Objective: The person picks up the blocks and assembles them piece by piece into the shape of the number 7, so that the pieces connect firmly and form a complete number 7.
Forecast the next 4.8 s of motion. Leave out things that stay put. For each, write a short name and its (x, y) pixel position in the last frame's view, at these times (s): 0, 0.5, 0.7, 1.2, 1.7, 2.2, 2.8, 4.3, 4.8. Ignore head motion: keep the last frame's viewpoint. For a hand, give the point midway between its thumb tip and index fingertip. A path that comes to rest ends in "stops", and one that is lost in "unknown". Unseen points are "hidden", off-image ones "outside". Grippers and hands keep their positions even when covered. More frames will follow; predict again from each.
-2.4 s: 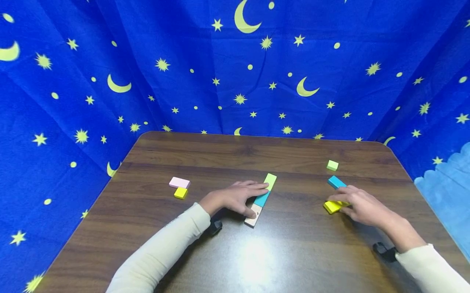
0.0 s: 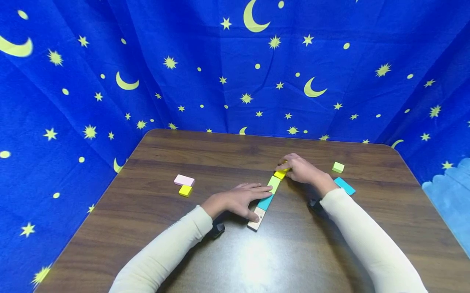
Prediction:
right hand: (279, 171) (278, 172) (277, 173) (277, 172) (288, 166) (339, 176) (343, 177) (334, 167) (334, 165)

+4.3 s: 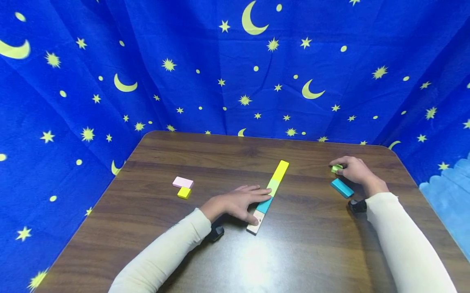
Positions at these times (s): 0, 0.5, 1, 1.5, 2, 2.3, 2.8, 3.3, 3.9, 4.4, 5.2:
small light green block: (336, 168) (336, 167) (318, 160) (296, 156) (292, 157) (290, 157) (287, 157) stops
right hand: (332, 168) (332, 167) (315, 158) (294, 155) (290, 155) (289, 155) (286, 156) (284, 157) (286, 155) (312, 163) (343, 180)

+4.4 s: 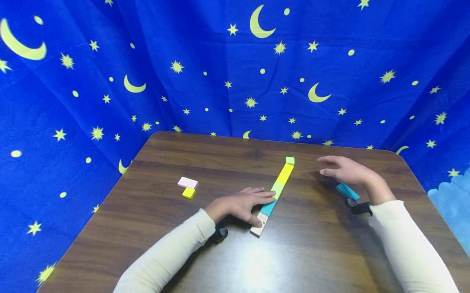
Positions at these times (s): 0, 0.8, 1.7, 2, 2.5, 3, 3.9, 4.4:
teal rectangular block: (347, 192) (347, 192) (347, 192) (348, 192) (340, 184) (321, 166) (276, 153) (271, 158)
right hand: (317, 166) (349, 184) (341, 191) (341, 191) (335, 183) (317, 165) (271, 151) (267, 158)

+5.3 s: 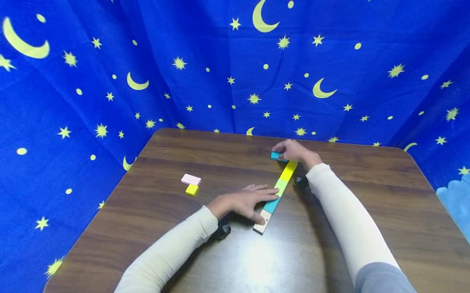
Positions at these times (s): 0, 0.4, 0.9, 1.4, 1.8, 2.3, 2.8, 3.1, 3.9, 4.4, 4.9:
pink rectangular block: (191, 180) (191, 180) (191, 180) (191, 180) (191, 180) (191, 180) (191, 180) (191, 180) (191, 180) (191, 180) (212, 171)
right hand: (274, 155) (276, 154) (276, 153) (285, 152) (290, 154) (291, 156) (285, 160) stops

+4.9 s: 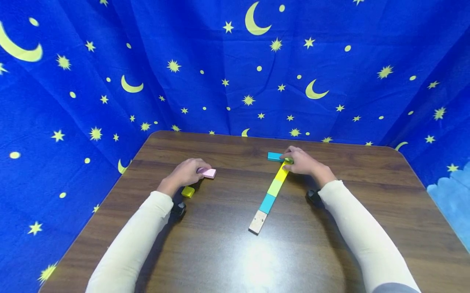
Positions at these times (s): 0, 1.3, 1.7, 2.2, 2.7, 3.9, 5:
pink rectangular block: (207, 173) (240, 161) (249, 159) (257, 156) stops
left hand: (206, 172) (238, 161) (247, 158) (254, 156) (257, 155) (197, 174) (189, 192)

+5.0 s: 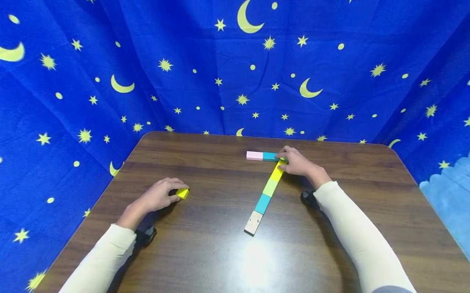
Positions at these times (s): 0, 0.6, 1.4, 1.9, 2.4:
small yellow block: (182, 193) (184, 191) (208, 169) (225, 159) (233, 154)
left hand: (183, 193) (184, 190) (207, 169) (224, 159) (232, 155)

